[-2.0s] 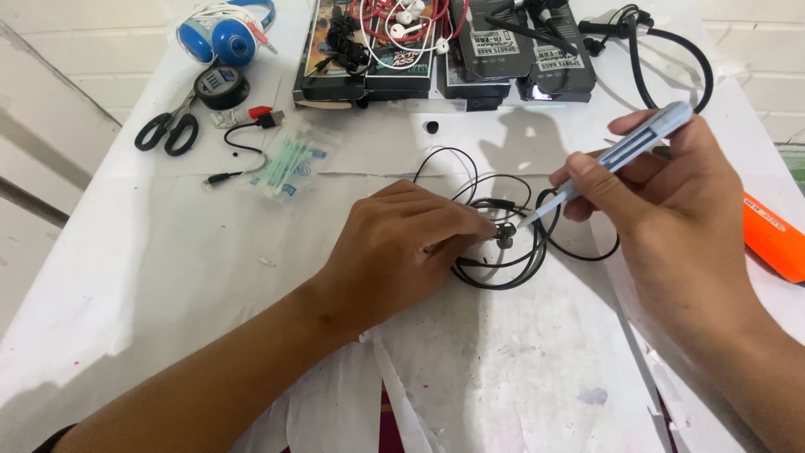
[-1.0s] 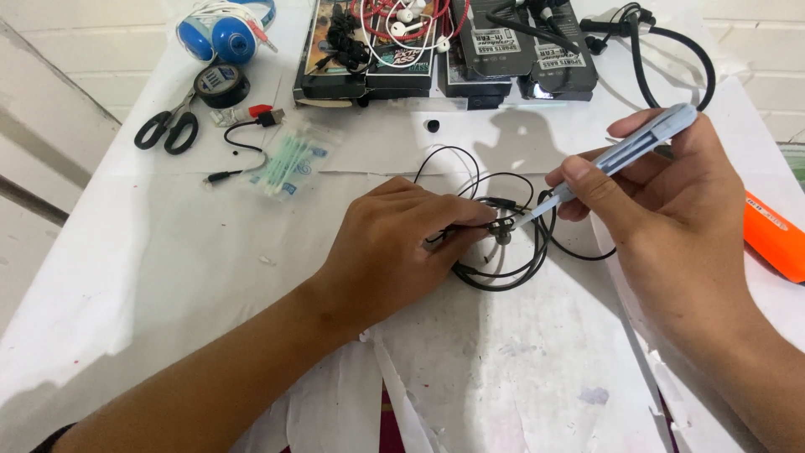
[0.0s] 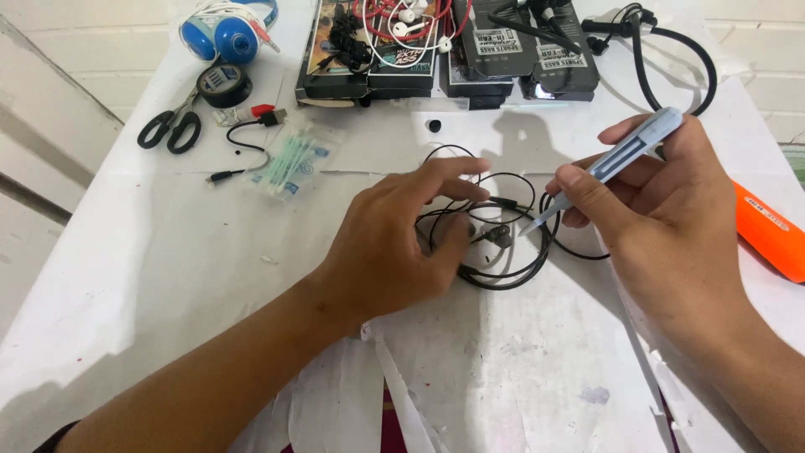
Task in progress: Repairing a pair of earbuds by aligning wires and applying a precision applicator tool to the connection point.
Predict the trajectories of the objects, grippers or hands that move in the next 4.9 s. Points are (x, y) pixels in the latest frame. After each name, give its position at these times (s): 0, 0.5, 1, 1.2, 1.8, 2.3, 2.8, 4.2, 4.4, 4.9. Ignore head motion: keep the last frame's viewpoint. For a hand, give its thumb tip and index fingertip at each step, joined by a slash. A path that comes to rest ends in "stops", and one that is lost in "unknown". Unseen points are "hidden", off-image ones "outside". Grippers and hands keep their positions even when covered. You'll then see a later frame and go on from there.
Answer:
light blue craft knife: (604, 167) (601, 164) (590, 171) (589, 172) (582, 200) (575, 205) (572, 209) (555, 206) (554, 206) (560, 204)
left hand: (463, 223)/(484, 166) (449, 237)/(485, 206) (463, 233)/(484, 208) (472, 235)/(490, 206) (476, 227)/(480, 182) (475, 222)/(472, 172) (478, 217)/(462, 161) (477, 205)/(451, 161) (475, 208)/(449, 158) (473, 202)/(456, 164)
right hand: (566, 172)/(610, 146) (566, 169)/(611, 136) (558, 178)/(597, 150) (555, 177)/(595, 154) (538, 192)/(593, 192) (536, 193)/(594, 210) (536, 196)/(598, 216) (528, 196)/(524, 178) stops

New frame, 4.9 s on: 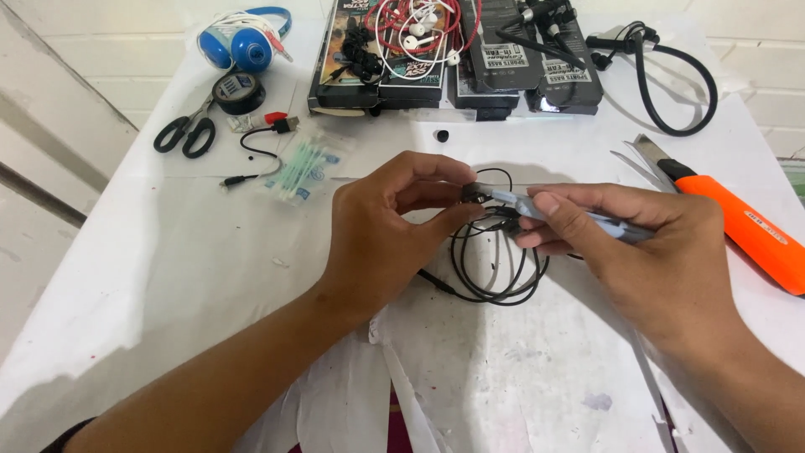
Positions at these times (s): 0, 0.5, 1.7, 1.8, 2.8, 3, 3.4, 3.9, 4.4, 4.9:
light blue craft knife: (566, 214) (562, 213) (567, 212) (569, 213) (576, 214) (575, 211) (584, 202) (608, 173) (597, 178) (601, 177)
left hand: (482, 211)/(466, 173) (481, 212)/(469, 172) (474, 199)/(471, 157) (474, 199)/(472, 158) (479, 202)/(482, 172) (477, 200)/(482, 171) (479, 203)/(469, 163) (479, 211)/(489, 184) (477, 223)/(500, 201) (497, 235)/(512, 205)
right hand: (540, 205)/(532, 190) (537, 220)/(533, 194) (533, 215)/(535, 197) (533, 214)/(537, 196) (531, 226)/(547, 201) (543, 210)/(554, 193) (549, 205)/(576, 169) (588, 174)/(623, 136) (583, 177)/(614, 132) (590, 167)/(621, 154)

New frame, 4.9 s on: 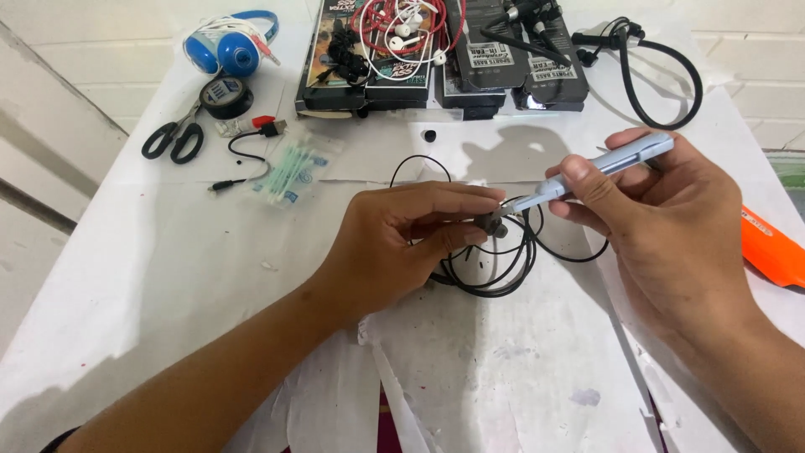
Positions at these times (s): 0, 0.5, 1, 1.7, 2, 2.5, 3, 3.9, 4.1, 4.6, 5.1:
light blue craft knife: (585, 174) (569, 183) (566, 183) (574, 183) (578, 185) (572, 184) (575, 180) (571, 188) stops
left hand: (482, 234)/(495, 203) (477, 236)/(495, 192) (477, 238)/(494, 197) (476, 237)/(492, 194) (472, 235)/(487, 187) (476, 232)/(488, 192) (476, 235)/(490, 197) (478, 241)/(490, 197) (479, 242)/(490, 194) (479, 240)/(489, 191) (481, 242)/(485, 184)
right hand: (573, 164)/(604, 150) (568, 165)/(585, 154) (562, 173)/(575, 159) (549, 183)/(584, 167) (551, 183)/(591, 173) (561, 175)/(584, 174) (567, 173)/(584, 162) (567, 177)/(568, 148) (568, 174)/(569, 149) (568, 178)/(579, 148) (551, 183)/(575, 173)

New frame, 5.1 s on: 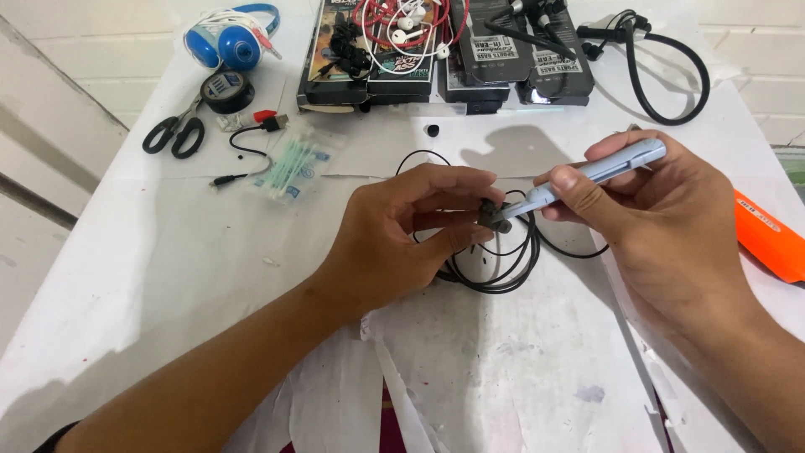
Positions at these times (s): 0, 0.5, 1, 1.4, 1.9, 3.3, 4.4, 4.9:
light blue craft knife: (579, 182) (582, 180) (582, 178) (581, 178) (598, 168) (581, 176) (581, 180) (594, 170)
left hand: (485, 237)/(490, 178) (484, 235)/(491, 181) (482, 236)/(491, 182) (489, 239)/(495, 189) (488, 231)/(497, 200) (485, 231)/(493, 185) (477, 218)/(492, 185) (483, 228)/(486, 193)
right hand: (557, 178)/(581, 168) (573, 168)/(590, 156) (570, 167)/(586, 161) (565, 170)/(589, 165) (586, 153)/(616, 151) (575, 156)/(593, 157) (570, 165)/(593, 159) (583, 151)/(607, 153)

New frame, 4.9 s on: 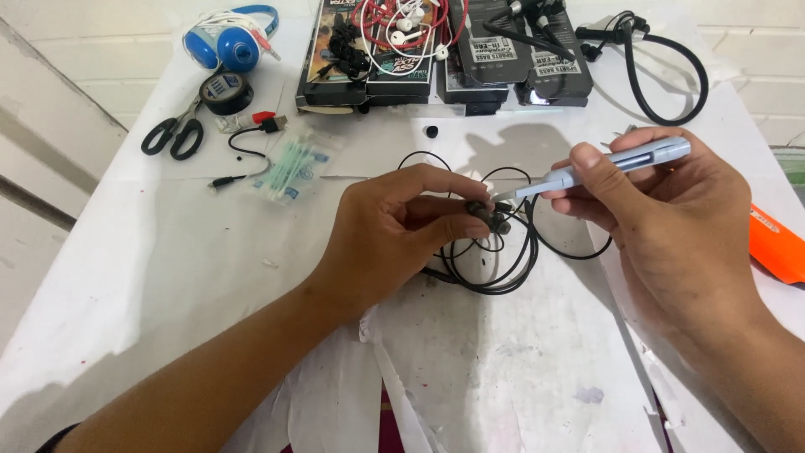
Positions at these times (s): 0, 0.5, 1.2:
light blue craft knife: (592, 171) (595, 179) (585, 187)
left hand: (482, 229)/(484, 194) (474, 213)/(484, 170) (472, 211)/(476, 168)
right hand: (582, 152)/(606, 153) (576, 158)/(624, 175) (560, 165)/(590, 175)

